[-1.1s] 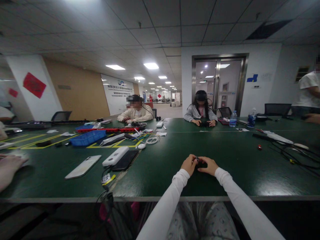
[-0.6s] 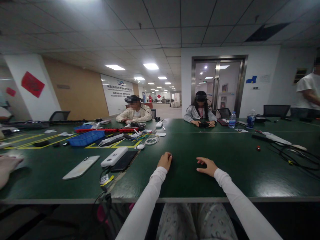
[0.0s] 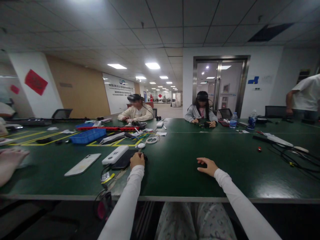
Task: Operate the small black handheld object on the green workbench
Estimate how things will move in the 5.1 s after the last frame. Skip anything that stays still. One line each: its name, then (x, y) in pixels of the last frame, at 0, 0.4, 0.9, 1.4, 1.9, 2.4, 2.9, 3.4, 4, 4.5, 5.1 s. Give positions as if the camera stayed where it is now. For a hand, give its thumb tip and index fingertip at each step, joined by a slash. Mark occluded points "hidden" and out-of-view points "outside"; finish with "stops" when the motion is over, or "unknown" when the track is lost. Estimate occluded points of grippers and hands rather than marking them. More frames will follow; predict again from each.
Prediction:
small black detachable part: (143, 157) (144, 157) (145, 157) (147, 158) (189, 160) (192, 159) (196, 160) (152, 156) (149, 158) stops
left hand: (142, 154)/(142, 154) (143, 156)/(142, 155) (144, 156)/(144, 155) (147, 157)/(148, 156) (188, 161)/(189, 159) (192, 158)/(193, 156) (196, 161)/(197, 159) (153, 155)/(153, 153) (148, 156)/(147, 155) stops

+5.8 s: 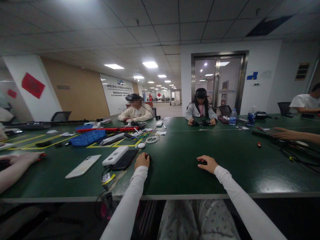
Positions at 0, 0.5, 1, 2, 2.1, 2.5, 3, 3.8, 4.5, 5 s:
small black detachable part: (149, 157) (149, 157) (149, 158) (195, 160) (195, 160) (185, 152) (190, 158) (149, 157) stops
left hand: (148, 156)/(148, 156) (149, 156)/(149, 156) (149, 156)/(149, 155) (195, 161)/(195, 160) (195, 161)/(196, 160) (185, 153)/(185, 150) (188, 159)/(190, 157) (148, 155)/(147, 154) (149, 156)/(149, 156) (149, 156)/(149, 155)

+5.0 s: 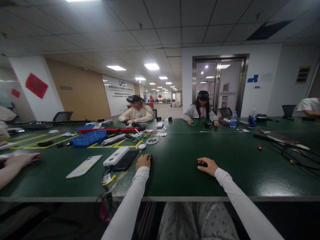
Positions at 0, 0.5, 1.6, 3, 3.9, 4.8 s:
small black detachable part: (151, 158) (151, 158) (152, 159) (152, 159) (190, 160) (194, 158)
left hand: (150, 157)/(150, 156) (149, 157)/(151, 156) (152, 157)/(150, 158) (153, 158)/(151, 158) (190, 161)/(191, 159) (193, 158)/(194, 155)

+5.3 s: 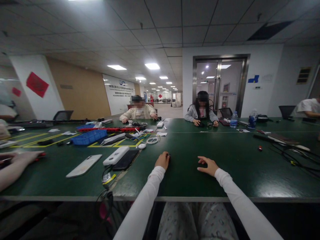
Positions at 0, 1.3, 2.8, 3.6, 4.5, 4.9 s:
small black detachable part: (168, 156) (147, 158) stops
left hand: (168, 156)/(169, 154) (146, 157)/(145, 155) stops

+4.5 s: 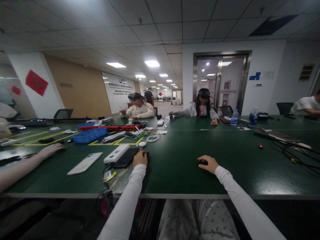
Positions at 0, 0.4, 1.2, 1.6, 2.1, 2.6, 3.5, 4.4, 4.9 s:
small black detachable part: (147, 155) (147, 156) (147, 155) (147, 155) (181, 156) (196, 157) (186, 153) (146, 156) (147, 155)
left hand: (146, 154)/(145, 152) (146, 154)/(145, 153) (145, 155)/(146, 152) (146, 156)/(147, 153) (180, 158)/(182, 156) (195, 159)/(197, 157) (185, 155)/(186, 152) (143, 155)/(142, 153) (144, 155)/(143, 153)

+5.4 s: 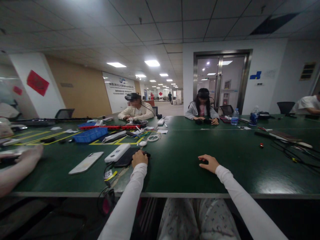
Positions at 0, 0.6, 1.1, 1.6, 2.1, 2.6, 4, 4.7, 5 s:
small black detachable part: (147, 155) (148, 156) (150, 156) (188, 158) (191, 154) (196, 157) (149, 156) stops
left hand: (146, 154)/(144, 153) (146, 154)/(144, 154) (149, 154)/(147, 154) (188, 160)/(189, 158) (191, 155)/(191, 153) (196, 160)/(197, 157) (148, 155)/(147, 154) stops

